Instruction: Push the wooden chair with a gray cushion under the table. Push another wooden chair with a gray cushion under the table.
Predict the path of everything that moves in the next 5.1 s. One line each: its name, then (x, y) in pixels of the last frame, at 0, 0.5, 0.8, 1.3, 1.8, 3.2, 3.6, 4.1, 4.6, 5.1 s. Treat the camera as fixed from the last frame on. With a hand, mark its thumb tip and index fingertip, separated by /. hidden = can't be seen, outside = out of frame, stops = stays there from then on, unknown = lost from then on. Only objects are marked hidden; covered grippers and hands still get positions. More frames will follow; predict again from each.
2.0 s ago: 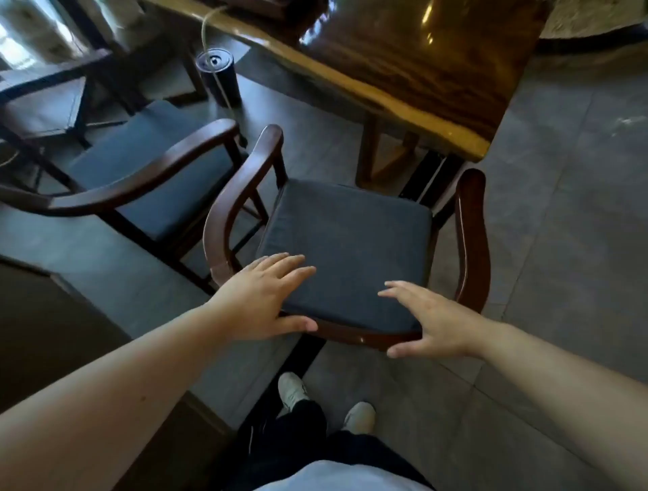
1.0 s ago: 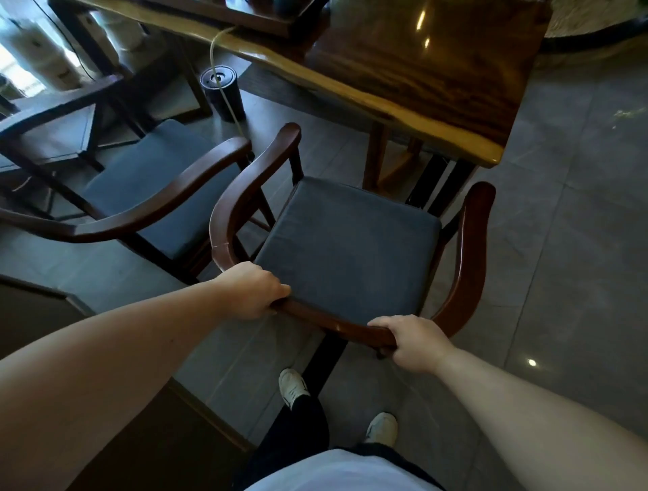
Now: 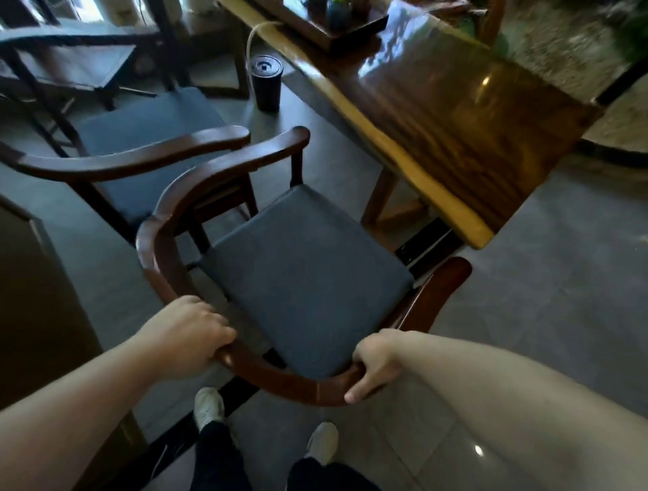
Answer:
wooden armchair with gray cushion: (304, 275) (321, 273) (313, 266) (307, 259) (314, 250) (302, 215) stops
wooden armchair with gray cushion: (147, 147) (147, 147) (147, 147) (147, 147) (147, 147) (147, 147) (147, 147) (149, 139) (164, 149) (176, 152)
left hand: (222, 354)/(231, 343) (266, 359)/(272, 340) (225, 330)/(243, 312) (194, 291)/(211, 285) (192, 246)/(207, 248) (49, 146)/(56, 113) outside outside outside (13, 135)/(29, 137)
right hand: (342, 401)/(364, 369) (364, 348)/(385, 352) (302, 330)/(314, 341) (254, 315)/(269, 356) (245, 283)/(252, 321) (134, 166)/(145, 127) (58, 148)/(66, 108) (57, 166)/(64, 132) (103, 180)/(113, 169) (156, 169)/(163, 163)

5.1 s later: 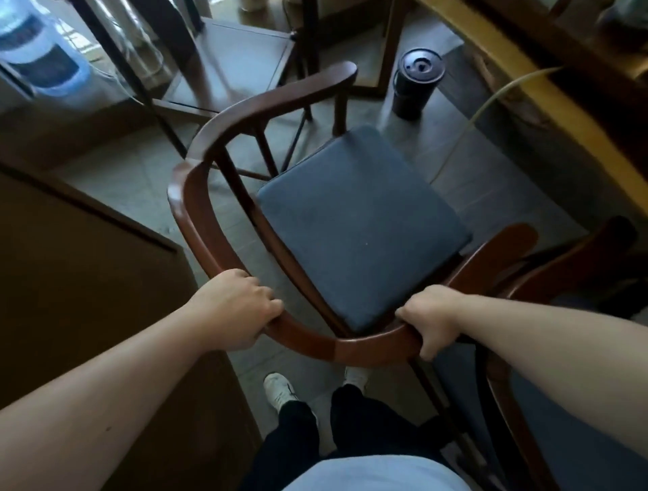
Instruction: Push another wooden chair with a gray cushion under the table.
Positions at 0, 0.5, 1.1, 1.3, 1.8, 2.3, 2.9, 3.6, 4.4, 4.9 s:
wooden armchair with gray cushion: (356, 228) (368, 223) (364, 206) (370, 199) (369, 192) (366, 191) (369, 189) (386, 194) (400, 185) (402, 175)
left hand: (271, 328)/(278, 315) (265, 308)/(282, 267) (231, 213)/(237, 203) (232, 186)/(238, 177) (221, 175)/(242, 157) (225, 161)/(233, 156) (231, 179)/(237, 161) (260, 197)/(265, 175) (283, 184)/(294, 161) (301, 150)/(310, 134)
right hand: (425, 359)/(416, 330) (391, 372)/(390, 330) (335, 326)/(358, 322) (325, 302)/(347, 299) (267, 261)/(296, 239) (268, 243)/(290, 243) (319, 293)/(324, 276) (328, 271)/(343, 255) (358, 251)/(370, 240) (347, 219)/(363, 207)

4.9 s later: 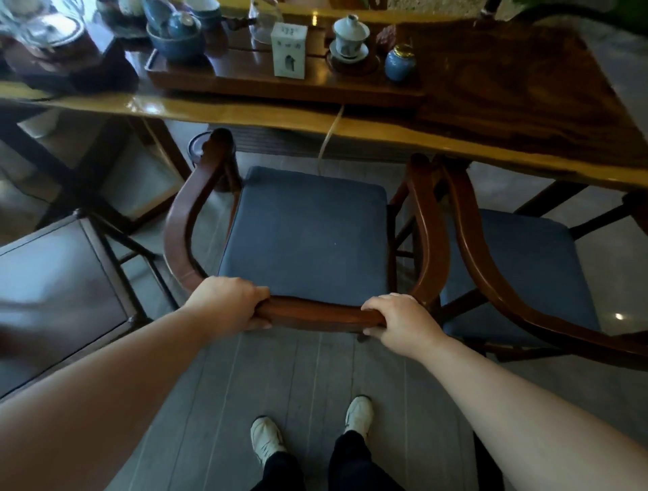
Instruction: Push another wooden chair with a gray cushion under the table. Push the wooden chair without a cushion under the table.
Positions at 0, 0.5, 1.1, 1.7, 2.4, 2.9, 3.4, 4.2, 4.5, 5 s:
wooden armchair with gray cushion: (309, 241) (291, 243) (273, 227) stops
wooden chair without cushion: (51, 302) (51, 302) (51, 302) (51, 302) (51, 302) (37, 300) (77, 304) (110, 295) (115, 296) (134, 278)
left hand: (272, 319)/(261, 299) (245, 316)/(235, 268) (39, 318)/(13, 275) outside outside outside outside outside outside outside
right hand: (362, 328)/(360, 307) (297, 342)/(300, 285) (145, 302)/(125, 252) outside outside outside outside outside outside (29, 357)/(36, 349)

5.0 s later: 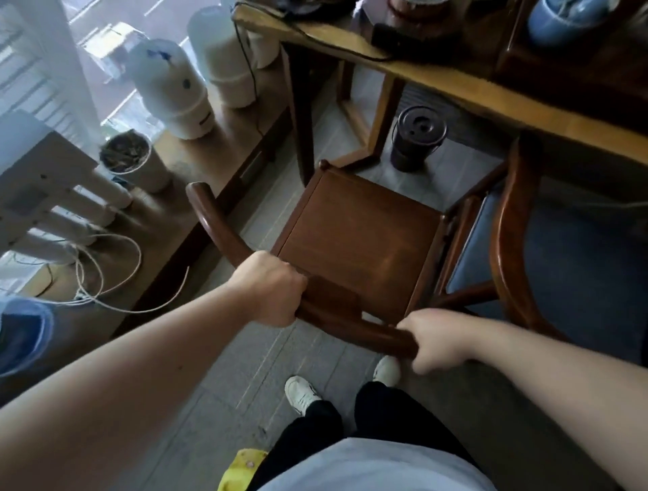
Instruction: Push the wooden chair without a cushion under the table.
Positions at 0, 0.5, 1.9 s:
wooden chair without cushion: (349, 251) (359, 241) (361, 220)
left hand: (288, 302)/(285, 299) (293, 286)/(302, 280) (291, 232)/(298, 232)
right hand: (418, 369)/(410, 357) (400, 346)/(402, 322) (393, 288)/(401, 283)

